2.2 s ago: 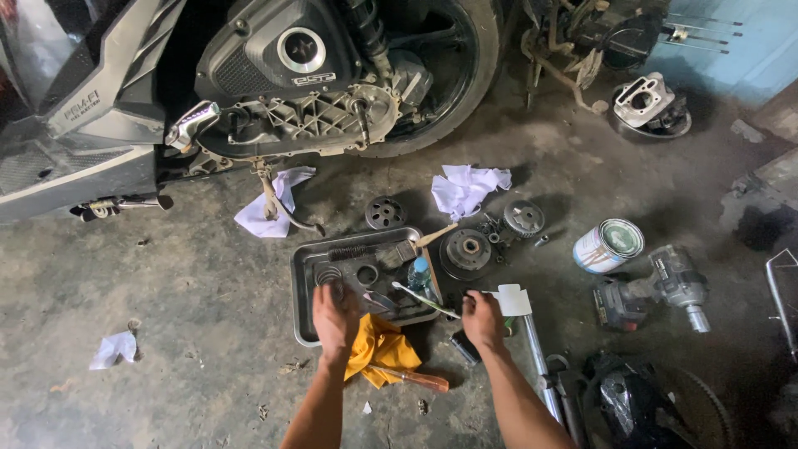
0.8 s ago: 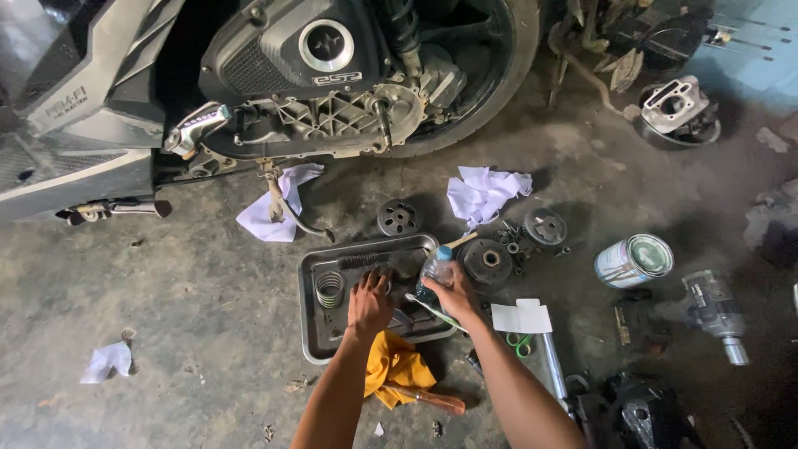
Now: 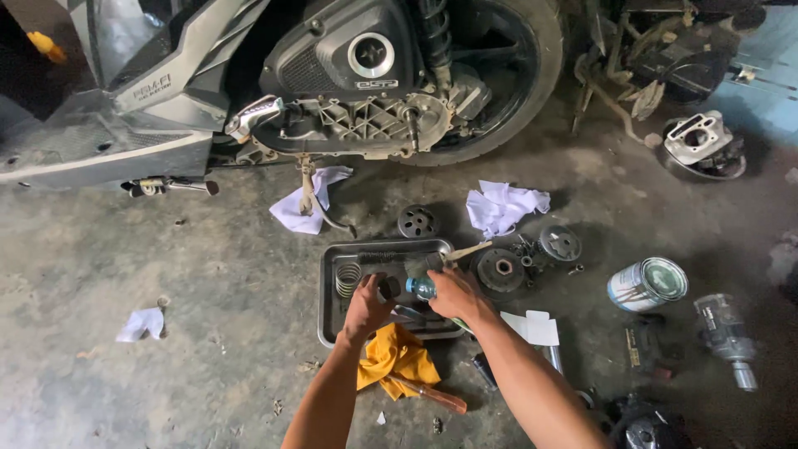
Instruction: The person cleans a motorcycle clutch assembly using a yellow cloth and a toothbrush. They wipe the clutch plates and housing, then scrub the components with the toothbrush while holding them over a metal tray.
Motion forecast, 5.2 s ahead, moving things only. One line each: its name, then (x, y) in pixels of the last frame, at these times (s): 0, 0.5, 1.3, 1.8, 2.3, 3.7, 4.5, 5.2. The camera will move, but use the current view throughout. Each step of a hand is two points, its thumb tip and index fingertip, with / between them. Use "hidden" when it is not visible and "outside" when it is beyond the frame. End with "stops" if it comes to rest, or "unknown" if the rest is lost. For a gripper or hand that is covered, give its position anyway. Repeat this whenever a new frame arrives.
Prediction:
small plastic bottle with blue cap: (424, 288) (420, 280) (419, 277) (423, 281) (425, 280) (417, 273) (420, 274) (446, 271)
dark metal clutch sleeve: (389, 287) (389, 289) (380, 282) (385, 280) (381, 282) (384, 278) (380, 276) (375, 278)
left hand: (393, 303)/(385, 274) (391, 303)/(384, 273) (387, 283)/(377, 270) (377, 271)/(372, 277) (370, 270)/(377, 274) (380, 267)/(383, 273) (382, 265)/(376, 270) (388, 276)/(377, 275)
right hand: (431, 296)/(432, 272) (431, 289)/(426, 267) (429, 286)/(421, 262) (434, 289)/(427, 263) (438, 289)/(429, 263) (426, 288)/(420, 259) (428, 292)/(425, 265) (437, 282)/(451, 263)

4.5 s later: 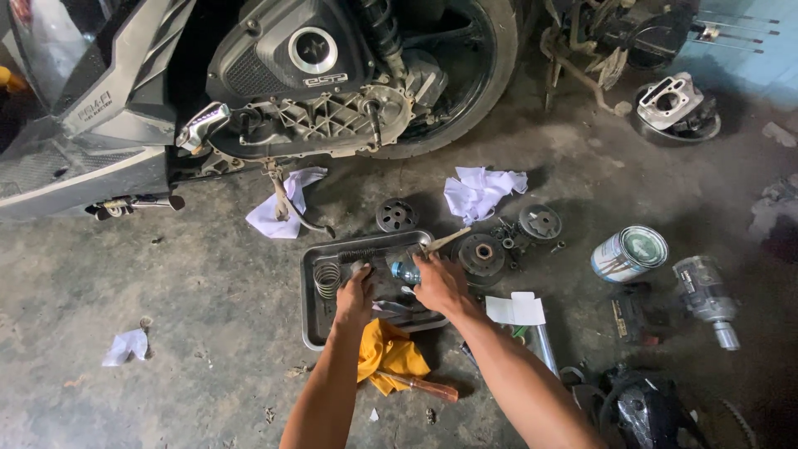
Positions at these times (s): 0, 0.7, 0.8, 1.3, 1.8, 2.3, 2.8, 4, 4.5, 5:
small plastic bottle with blue cap: (408, 271) (432, 265) (435, 271) (422, 273) stops
green and white toothbrush: (433, 306) (433, 306) (433, 306) (423, 300) (412, 303) (389, 281) (391, 295) (375, 297) (380, 297) (370, 296)
dark metal clutch sleeve: (368, 276) (363, 278) (359, 279) (348, 290) (349, 302) (350, 300) (355, 292) (361, 291) stops
left hand: (368, 265)/(364, 270) (376, 276)/(366, 275) (371, 277)/(360, 277) (364, 290)/(346, 284) (347, 294)/(342, 298) (350, 289)/(345, 293) (358, 280)/(351, 282) (360, 297)/(357, 291) (361, 299)/(356, 279) (361, 300)/(361, 288)
right hand: (418, 288)/(413, 261) (424, 278)/(438, 257) (425, 282)/(439, 264) (419, 296)/(443, 283) (423, 318)/(421, 312) (395, 290)/(397, 296) (400, 308)/(401, 302) (386, 312)/(384, 299) (386, 310)/(385, 299) (382, 313)/(379, 299)

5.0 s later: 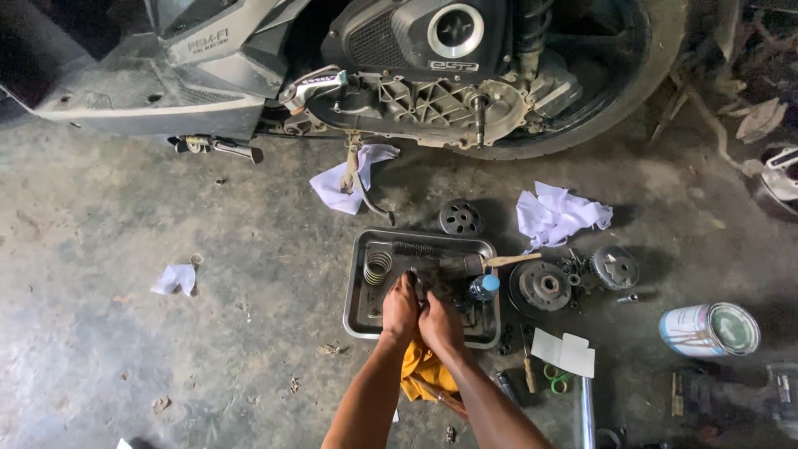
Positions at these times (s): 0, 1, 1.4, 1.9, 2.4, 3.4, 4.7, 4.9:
green and white toothbrush: (420, 293) (435, 287) (444, 293) (432, 287) (423, 297) (435, 296) stops
left hand: (407, 293)/(409, 281) (412, 293)/(407, 271) (420, 292)/(414, 284) (418, 297)/(408, 273) (415, 290)/(412, 271) (422, 288)/(417, 279) stops
right hand: (428, 313)/(426, 297) (441, 303)/(445, 300) (450, 308)/(446, 288) (439, 300)/(434, 285) (421, 324)/(425, 301) (441, 320)/(436, 297) (442, 309)/(437, 295) (444, 316)/(440, 299)

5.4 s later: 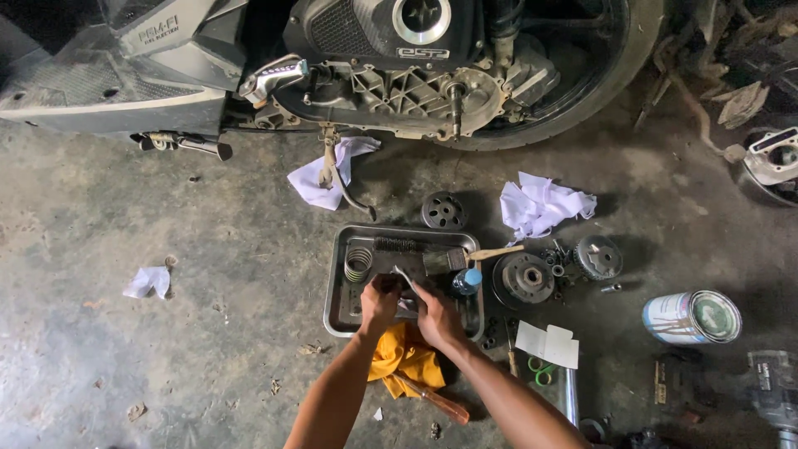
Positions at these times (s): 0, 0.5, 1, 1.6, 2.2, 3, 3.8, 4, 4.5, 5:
right hand: (421, 305)/(409, 284) (427, 305)/(417, 292) (425, 306)/(417, 292) (418, 303)/(414, 291) (424, 316)/(418, 297) (422, 314)/(414, 293) (414, 317)/(412, 291) (422, 325)/(415, 299) (424, 308)/(418, 291) (421, 312)/(414, 297)

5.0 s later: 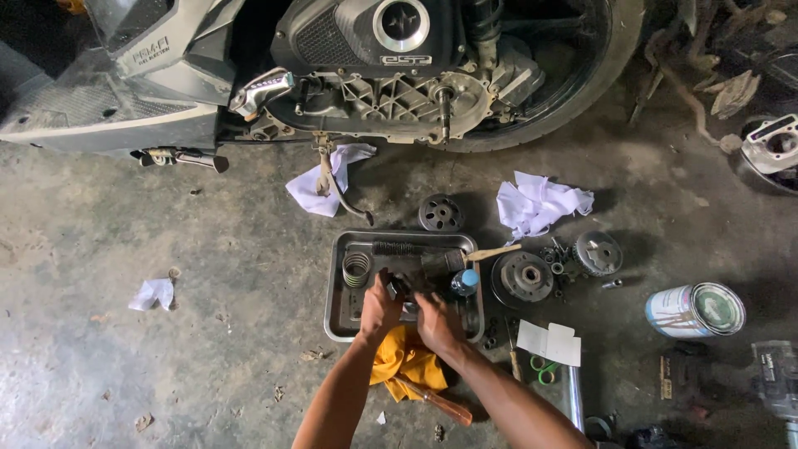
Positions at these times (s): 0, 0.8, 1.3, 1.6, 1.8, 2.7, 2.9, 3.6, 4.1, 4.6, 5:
left hand: (403, 290)/(394, 275) (405, 295)/(390, 272) (409, 295)/(390, 272) (406, 297)/(389, 271) (405, 298)/(389, 271) (400, 286)/(385, 262) (403, 289)/(387, 262) (399, 290)/(392, 262) stops
right hand: (421, 312)/(414, 298) (423, 311)/(417, 297) (426, 309)/(419, 295) (424, 309)/(416, 294) (427, 308)/(419, 296) (434, 314)/(423, 295) (437, 313)/(427, 293) (435, 320)/(423, 298) (425, 307)/(417, 298) (424, 307)/(419, 294) (432, 315)/(426, 296)

